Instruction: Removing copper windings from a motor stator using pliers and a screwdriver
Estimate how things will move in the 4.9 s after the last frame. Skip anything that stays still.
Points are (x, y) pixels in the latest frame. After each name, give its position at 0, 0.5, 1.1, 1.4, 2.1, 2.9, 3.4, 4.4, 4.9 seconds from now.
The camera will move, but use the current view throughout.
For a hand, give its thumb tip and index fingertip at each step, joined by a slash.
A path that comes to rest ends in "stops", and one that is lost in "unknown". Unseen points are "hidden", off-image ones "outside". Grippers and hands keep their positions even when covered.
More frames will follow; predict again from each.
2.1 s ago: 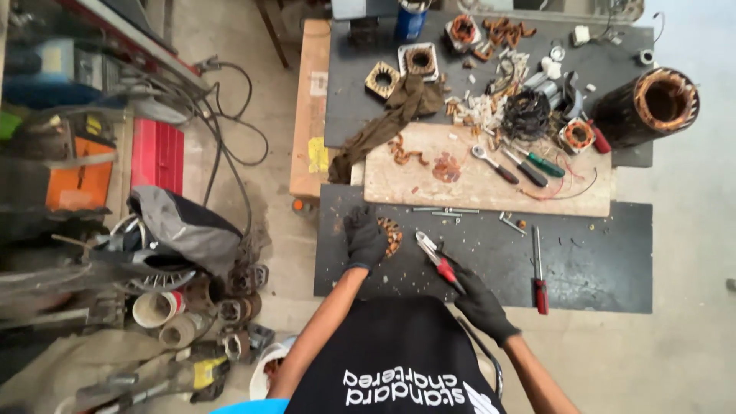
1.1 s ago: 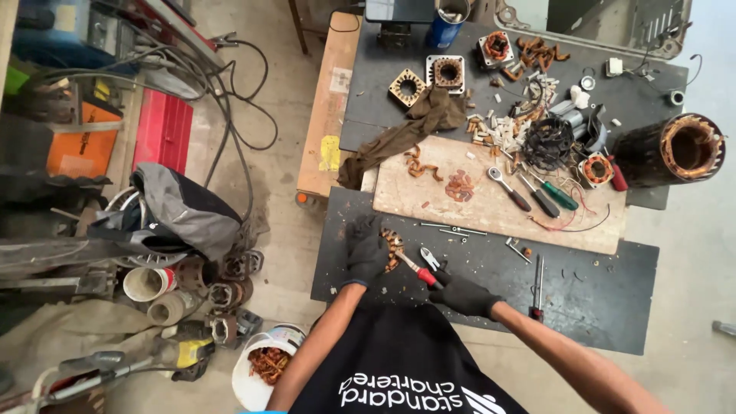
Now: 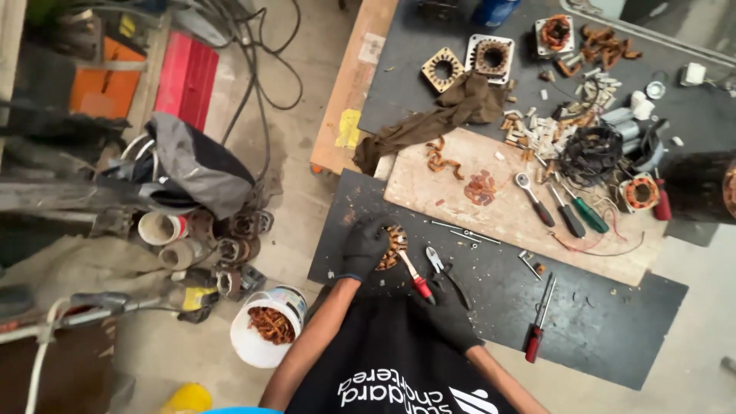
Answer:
round stator with copper windings: (390, 247) (383, 248) (386, 247) (386, 249) (372, 266) (371, 269) (371, 266) (356, 249) (361, 257)
red-handled pliers: (420, 284) (406, 288) (413, 277) (413, 279) (396, 306) (425, 318) (430, 323) (415, 324) (377, 302)
left hand: (381, 232)/(392, 220) (375, 233)/(389, 225) (381, 227)/(391, 224) (376, 230)/(386, 225) (378, 254)/(375, 229) (385, 282)/(381, 238) (371, 250)/(366, 233) (369, 252)/(363, 234) (393, 256)/(375, 240)
right hand: (413, 295)/(419, 280) (403, 297)/(406, 273) (411, 290)/(421, 265) (411, 290)/(424, 254) (401, 314)/(410, 280) (416, 335)/(421, 306) (421, 348)/(423, 304) (413, 356)/(408, 326) (383, 331)/(374, 319)

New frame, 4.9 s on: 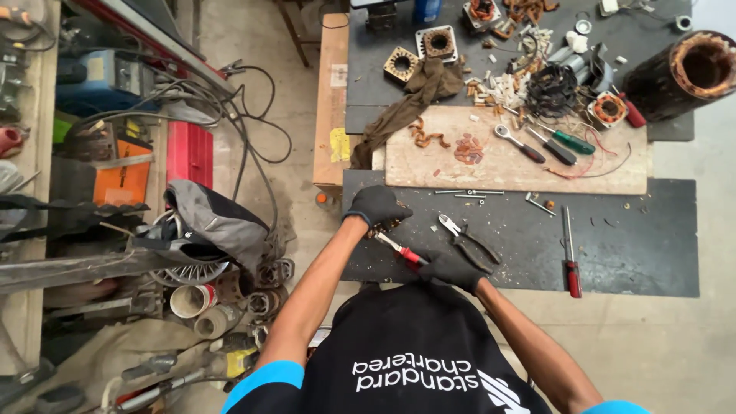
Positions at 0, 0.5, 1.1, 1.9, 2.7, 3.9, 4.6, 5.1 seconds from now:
round stator with copper windings: (383, 227) (383, 217) (391, 209) (393, 228) (408, 235) (405, 233) (404, 231) (394, 236)
red-handled pliers: (408, 254) (389, 237) (389, 233) (399, 255) (398, 257) (403, 254) (399, 249) (395, 260)
left hand: (411, 213)/(391, 210) (412, 212)/(391, 204) (413, 209)/(395, 206) (421, 227)/(399, 220) (426, 209)/(405, 218) (424, 202)/(412, 209) (428, 210)/(416, 211) (419, 211)/(401, 214)
right hand: (422, 276)/(411, 272) (401, 254)/(388, 249) (390, 252)/(389, 243) (394, 275)/(396, 253) (390, 269)/(406, 260) (400, 264)/(412, 256) (396, 262)/(409, 251) (389, 270)/(404, 265)

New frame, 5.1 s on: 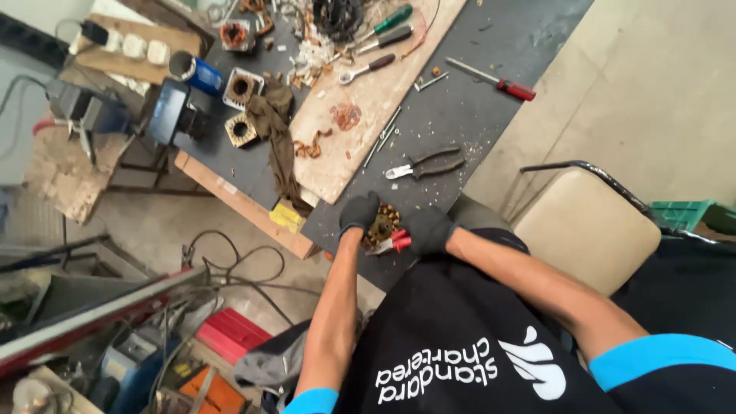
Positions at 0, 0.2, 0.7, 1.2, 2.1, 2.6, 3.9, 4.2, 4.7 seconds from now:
round stator with copper windings: (382, 224) (384, 224) (377, 221) (365, 218) (348, 212) (348, 212) (349, 210) (365, 221) (358, 225)
red-handled pliers: (398, 240) (397, 240) (393, 231) (397, 204) (410, 197) (430, 178) (439, 131) (439, 123) (446, 116)
piece of copper winding: hidden hidden hidden hidden (366, 200) (309, 143) stops
left hand: (373, 190)/(369, 205) (369, 194)/(366, 207) (380, 197)/(376, 198) (364, 176)/(365, 193) (384, 200)/(359, 176) (322, 142)/(301, 140) (360, 213)/(346, 214) (379, 231)/(361, 222) (362, 240)/(350, 219)
right hand: (402, 251)/(408, 234) (401, 247)/(405, 229) (396, 235)/(394, 211) (396, 216)/(391, 186) (407, 209)/(399, 202) (434, 182)/(422, 180) (432, 147)/(433, 126) (435, 131)/(435, 113) (444, 129)/(443, 110)

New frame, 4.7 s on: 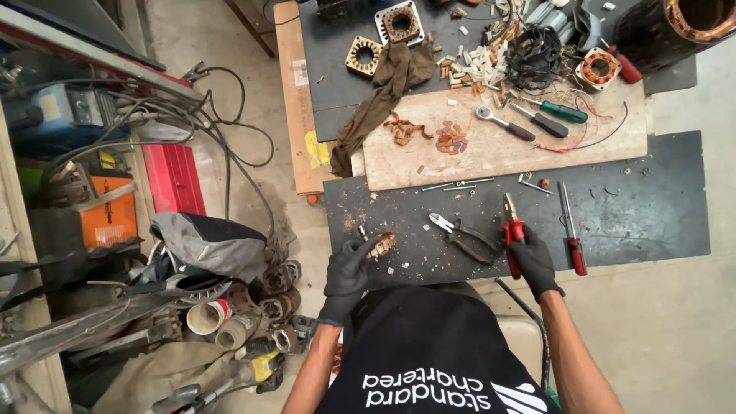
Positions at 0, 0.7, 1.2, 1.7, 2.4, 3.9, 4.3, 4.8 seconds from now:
round stator with copper windings: (378, 247) (359, 242) (357, 254) (376, 248) (389, 234) (397, 227) (396, 225) (408, 225)
red-handled pliers: (514, 230) (526, 207) (531, 210) stops
black-handled diagonal cutters: (459, 235) (459, 235) (456, 232) (455, 238) (432, 250) (429, 224) (427, 217) (450, 225)
left hand: (368, 259)/(378, 237) (338, 249)/(346, 230) (338, 265)/(342, 243) (367, 253)/(370, 237) (379, 237)/(386, 220) (395, 213)/(385, 222) (397, 213)/(385, 221) (415, 222)/(404, 221)
right hand: (506, 242)/(518, 224) (530, 217)/(531, 204) (457, 241)/(472, 235) (452, 250)/(459, 244) (443, 280)/(435, 257) (424, 229)/(449, 207) (433, 227)/(451, 219) (473, 238)/(471, 236)

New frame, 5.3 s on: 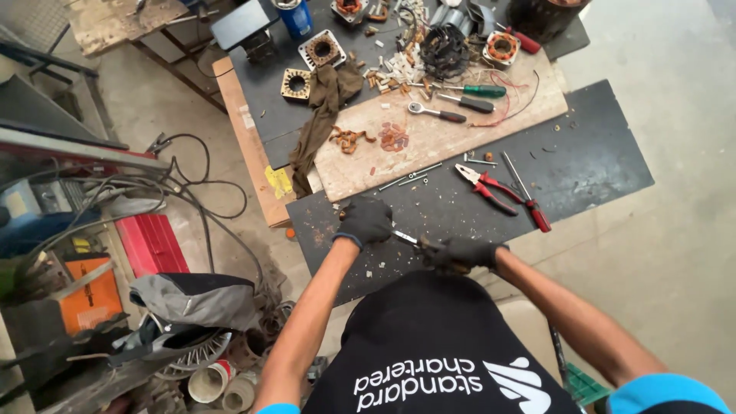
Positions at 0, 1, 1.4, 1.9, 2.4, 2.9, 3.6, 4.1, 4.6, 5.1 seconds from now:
round stator with copper windings: (371, 223) (373, 227) (381, 228) hidden hidden hidden (387, 216) (386, 228) (385, 224) (388, 219)
black-handled diagonal cutters: (422, 244) (424, 231) (426, 230) (426, 230) (424, 235) (425, 237) (422, 237) (424, 241) (424, 245) (425, 237)
left hand: (396, 224)/(393, 223) (395, 218)/(386, 217) (401, 208)/(391, 216) (405, 209)/(392, 218) (407, 205)/(393, 218) (406, 206)/(398, 211) (399, 222)/(396, 209) (392, 230)/(391, 222) (395, 224)/(390, 213) (395, 223)/(391, 218)
right hand: (429, 265)/(433, 265) (432, 240)/(423, 224) (428, 241)/(424, 223) (425, 241)/(424, 224) (424, 243)/(422, 223) (424, 245)/(423, 228) (427, 251)/(422, 228) (427, 252)/(423, 233) (430, 255)/(424, 235) (431, 249)/(423, 229)

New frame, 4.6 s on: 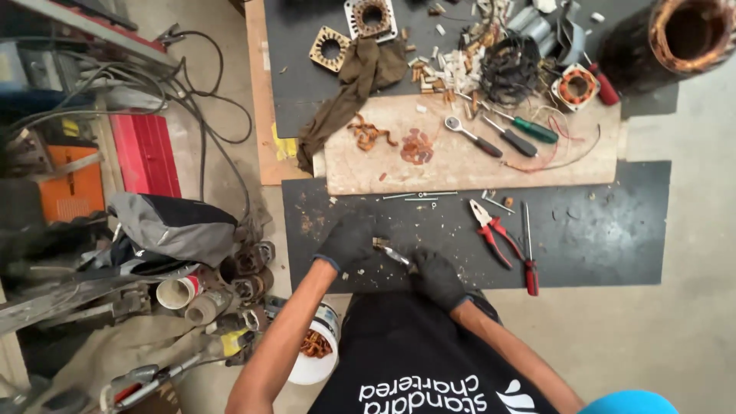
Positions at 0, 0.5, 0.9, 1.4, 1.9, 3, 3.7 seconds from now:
left hand: (387, 248)/(385, 232) (387, 244)/(385, 235) (385, 244)/(385, 239) (383, 242)/(386, 236) (386, 240)/(389, 232) (382, 245)/(386, 232) (377, 228)/(388, 209)
right hand: (412, 277)/(414, 254) (415, 276)/(415, 252) (411, 277)/(414, 259) (400, 278)/(415, 267) (403, 274)/(411, 253) (417, 270)/(425, 262) (413, 280)/(419, 274)

